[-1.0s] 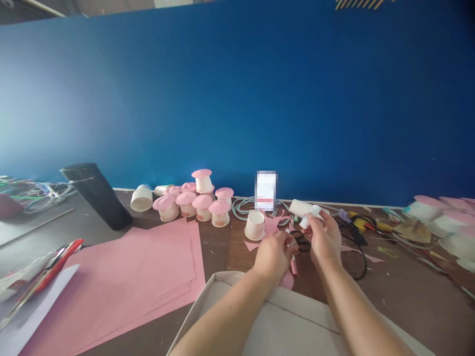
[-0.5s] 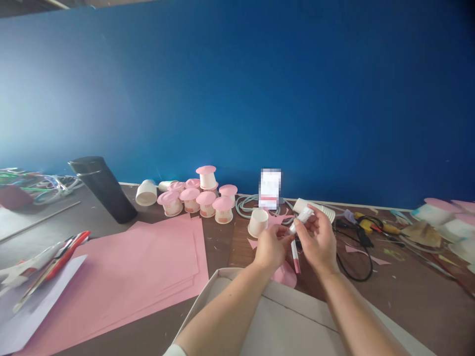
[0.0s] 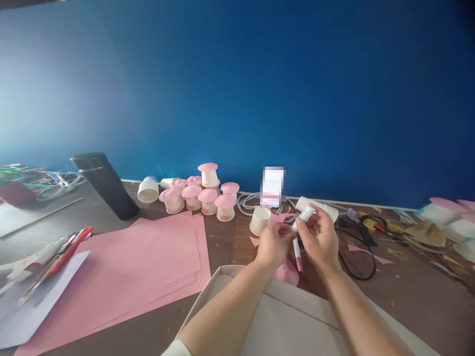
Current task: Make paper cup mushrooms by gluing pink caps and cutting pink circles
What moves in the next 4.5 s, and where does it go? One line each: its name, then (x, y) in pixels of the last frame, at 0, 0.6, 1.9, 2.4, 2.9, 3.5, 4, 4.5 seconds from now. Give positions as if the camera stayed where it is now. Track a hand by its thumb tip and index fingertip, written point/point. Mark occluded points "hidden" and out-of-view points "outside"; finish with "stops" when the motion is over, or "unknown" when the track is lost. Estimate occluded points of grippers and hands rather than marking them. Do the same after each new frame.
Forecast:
pink paper mushroom cap: (287, 273) (287, 273) (288, 276) (284, 221) (262, 206) (273, 214) (273, 215) (272, 219)
small white glue bottle: (304, 217) (302, 217) (304, 230) hidden hidden hidden hidden hidden
left hand: (297, 233)/(291, 231) (296, 232)/(290, 230) (284, 260)/(280, 261) (275, 209)/(269, 217) (251, 201)/(247, 206) (262, 203)/(258, 210) stops
right hand: (297, 220)/(309, 204) (295, 220)/(306, 205) (300, 222)/(303, 220) (297, 215)/(294, 216) (282, 201)/(282, 205) (279, 199)/(273, 205) (278, 199)/(271, 202) (274, 203)/(268, 202)

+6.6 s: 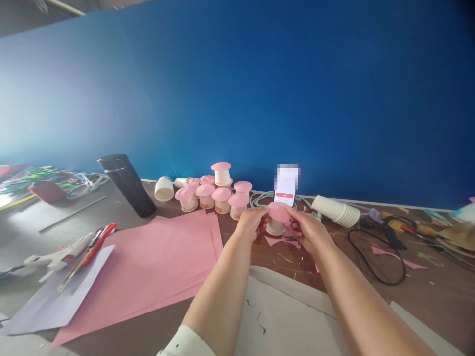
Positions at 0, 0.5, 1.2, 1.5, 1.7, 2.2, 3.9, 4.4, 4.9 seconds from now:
right hand: (285, 205)/(293, 216) (284, 205)/(290, 214) (282, 206)/(286, 213) stops

